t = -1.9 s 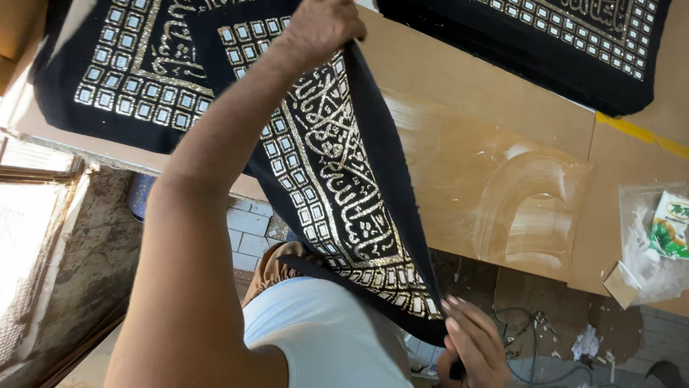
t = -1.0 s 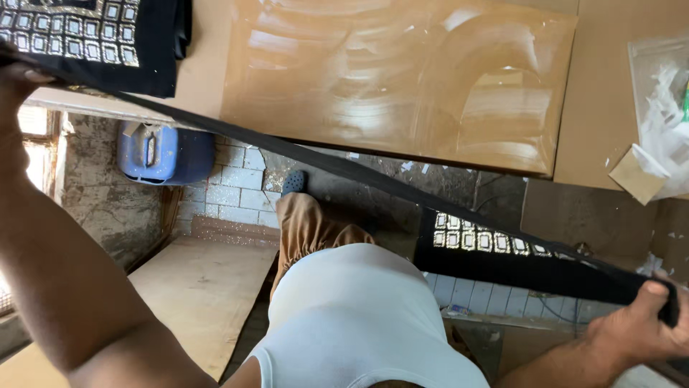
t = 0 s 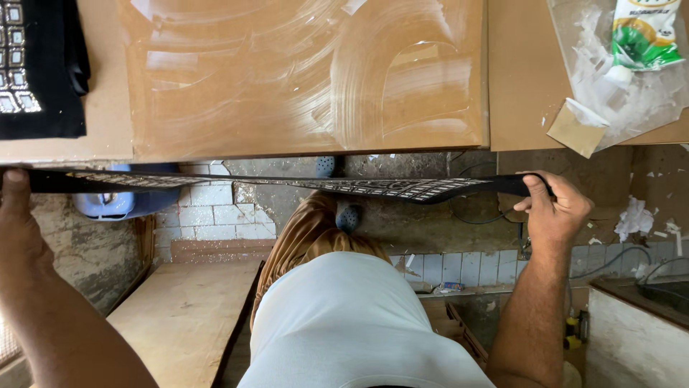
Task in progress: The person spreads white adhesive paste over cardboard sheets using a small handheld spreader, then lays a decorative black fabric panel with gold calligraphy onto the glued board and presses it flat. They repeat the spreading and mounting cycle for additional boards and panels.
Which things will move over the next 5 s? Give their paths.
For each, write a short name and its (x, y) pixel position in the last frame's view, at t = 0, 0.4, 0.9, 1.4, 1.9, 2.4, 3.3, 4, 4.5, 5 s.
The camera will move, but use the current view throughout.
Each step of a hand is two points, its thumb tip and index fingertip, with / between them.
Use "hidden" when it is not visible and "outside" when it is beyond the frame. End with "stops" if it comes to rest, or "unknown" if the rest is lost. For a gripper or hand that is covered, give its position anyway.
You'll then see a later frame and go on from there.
black fabric panel with gold calligraphy: (291, 183) (278, 127) (295, 72) (294, 80) (292, 72) (286, 54) (295, 75) (290, 55) (295, 53) (303, 74)
left hand: (19, 178)/(20, 169) (39, 112)/(50, 115) outside outside outside outside outside outside outside outside
right hand: (529, 176)/(530, 173) (549, 122)/(560, 98) outside outside outside outside outside outside outside outside

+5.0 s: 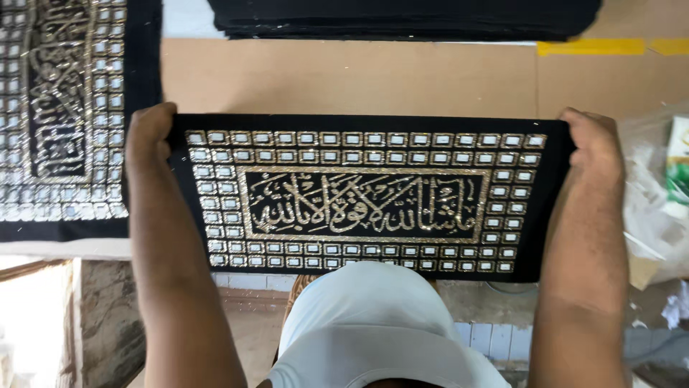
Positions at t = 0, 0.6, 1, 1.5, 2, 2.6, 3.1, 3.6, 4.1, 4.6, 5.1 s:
black fabric panel with gold calligraphy: (362, 203) (348, 209) (350, 201) (361, 199) (357, 198) (351, 203) (351, 203) (347, 208) (350, 203) (347, 198) (347, 186)
left hand: (173, 107)/(171, 115) (176, 156)/(182, 169) (175, 150)/(187, 152) (168, 144)/(188, 147) (164, 138)/(176, 145) (126, 120)/(140, 121) (127, 119)/(137, 117) unknown
right hand: (562, 106)/(562, 111) (554, 168)/(548, 166) (546, 175)/(541, 163) (553, 162)/(540, 157) (579, 164)/(556, 160) (611, 127)/(595, 130) (609, 128)/(588, 126) (552, 178)/(543, 174) (551, 190)/(543, 201) (533, 266)/(537, 271) (533, 246)/(533, 250)

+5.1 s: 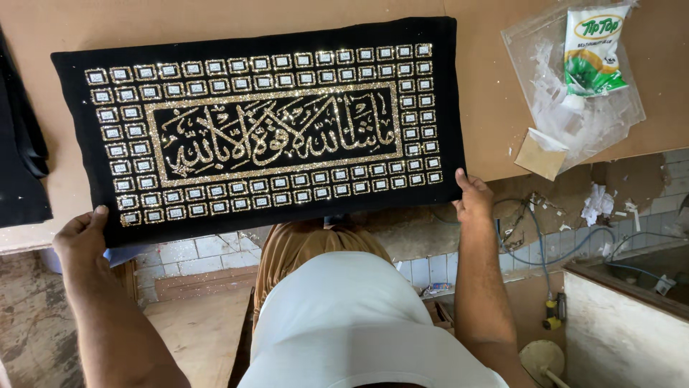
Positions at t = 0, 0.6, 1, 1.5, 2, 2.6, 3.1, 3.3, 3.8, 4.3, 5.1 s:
black fabric panel with gold calligraphy: (271, 131) (270, 127) (266, 127) (282, 126) (282, 130) (283, 128) (280, 134) (276, 137) (271, 138) (274, 137) (281, 168)
left hand: (103, 205)/(101, 212) (96, 208)/(74, 211) (264, 204)/(233, 167) (287, 212)/(266, 169) (140, 228)/(107, 188) (189, 208)/(114, 171) (233, 115)/(196, 70) (153, 108)/(95, 75) (132, 106)/(72, 85) (164, 111)/(108, 90) (244, 246)/(249, 237)
right hand: (457, 165)/(458, 169) (458, 169)/(462, 166) (405, 193)/(419, 156) (417, 183)/(412, 158) (404, 196)/(414, 162) (373, 175)/(392, 135) (287, 120)/(298, 59) (369, 80)/(402, 35) (404, 73)/(455, 43) (422, 180)/(462, 154) (430, 212)/(421, 184)

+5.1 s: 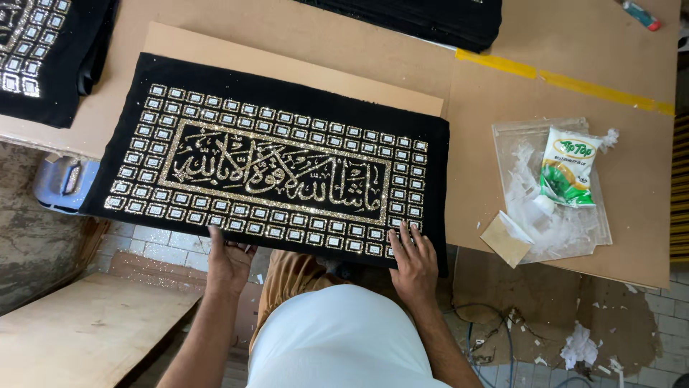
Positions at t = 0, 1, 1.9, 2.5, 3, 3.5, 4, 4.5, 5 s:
black fabric panel with gold calligraphy: (278, 167) outside outside outside outside stops
brown cardboard sheet: (296, 71) (296, 71) (296, 71) (296, 71) (387, 145) (409, 140) (409, 140) (409, 140) (293, 127)
small tan glue spreader: (507, 239) (507, 239) (507, 239) (507, 239) (531, 258) (549, 268) (565, 217) (532, 224) (404, 223)
left hand: (217, 226)/(225, 227) outside outside outside (381, 106)/(369, 97) (355, 127)/(341, 118) (323, 179)/(311, 168) (290, 179)/(276, 172) (154, 101)/(142, 95)
right hand: (394, 264)/(393, 231) (417, 241)/(452, 235) (408, 252)/(434, 248) (421, 254)/(444, 257) (520, 255)/(512, 264) (533, 279)/(531, 272) (544, 236)/(554, 224) (516, 245)/(522, 238) (413, 241)/(406, 231)

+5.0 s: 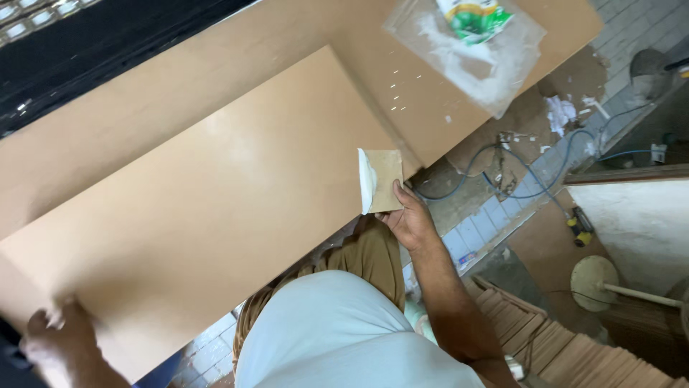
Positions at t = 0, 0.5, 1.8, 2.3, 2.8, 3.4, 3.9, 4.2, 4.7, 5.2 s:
brown cardboard sheet: (215, 205) (160, 240) (133, 275) (140, 269) (160, 258) (209, 243) (217, 229) (95, 316) (152, 194) (137, 237)
small tan glue spreader: (380, 180) (242, 264) (100, 359) (211, 262) (199, 327) (337, 261) (415, 211) (419, 190) (411, 203) (318, 240)
left hand: (69, 299)/(52, 306) (68, 289)/(64, 294) (67, 286)/(64, 292) (74, 285)/(71, 291) (83, 280)/(73, 285) (92, 243)/(90, 256) (33, 287)/(27, 311) outside (257, 280)/(260, 276) (177, 278)/(160, 261)
right hand: (398, 183)/(384, 178) (275, 274)/(256, 260) (138, 363)/(132, 354) (225, 277)/(222, 269) (224, 328)/(222, 316) (344, 270)/(339, 259) (420, 218)/(413, 213) (427, 197)/(420, 192) (421, 209)/(415, 202) (336, 252)/(333, 241)

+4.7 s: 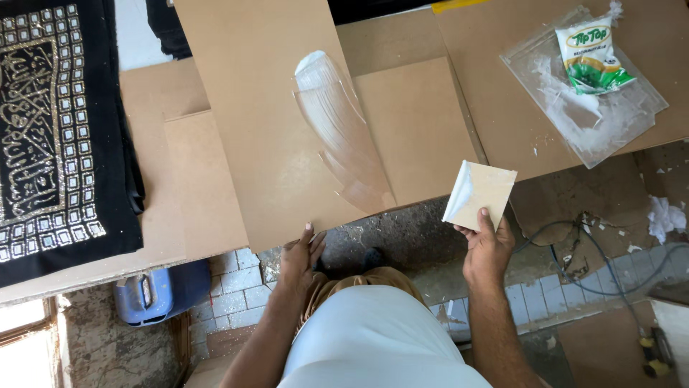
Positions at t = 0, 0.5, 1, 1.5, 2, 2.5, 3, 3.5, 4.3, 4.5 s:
brown cardboard sheet: (285, 97) (285, 115) (298, 134) (301, 139) (299, 141) (297, 148) (336, 135) (382, 169) (314, 156) (311, 157)
small tan glue spreader: (479, 197) (386, 200) (337, 242) (271, 244) (316, 210) (390, 224) (491, 227) (549, 242) (462, 163) (463, 165)
left hand: (310, 228)/(314, 228) (255, 193)/(251, 175) (263, 199)/(251, 169) (266, 201)/(254, 170) (267, 200)/(255, 169) (265, 197)/(250, 171) (345, 225)/(332, 210) (285, 223)/(242, 195) (221, 268)/(183, 248) (221, 265)/(181, 247)
right hand: (485, 210)/(481, 204) (391, 222)/(391, 212) (356, 253)/(348, 239) (286, 253)/(283, 244) (332, 219)/(329, 212) (415, 225)/(403, 219) (500, 241)/(491, 228) (558, 253)/(552, 244) (477, 168)/(471, 160) (477, 171)/(471, 161)

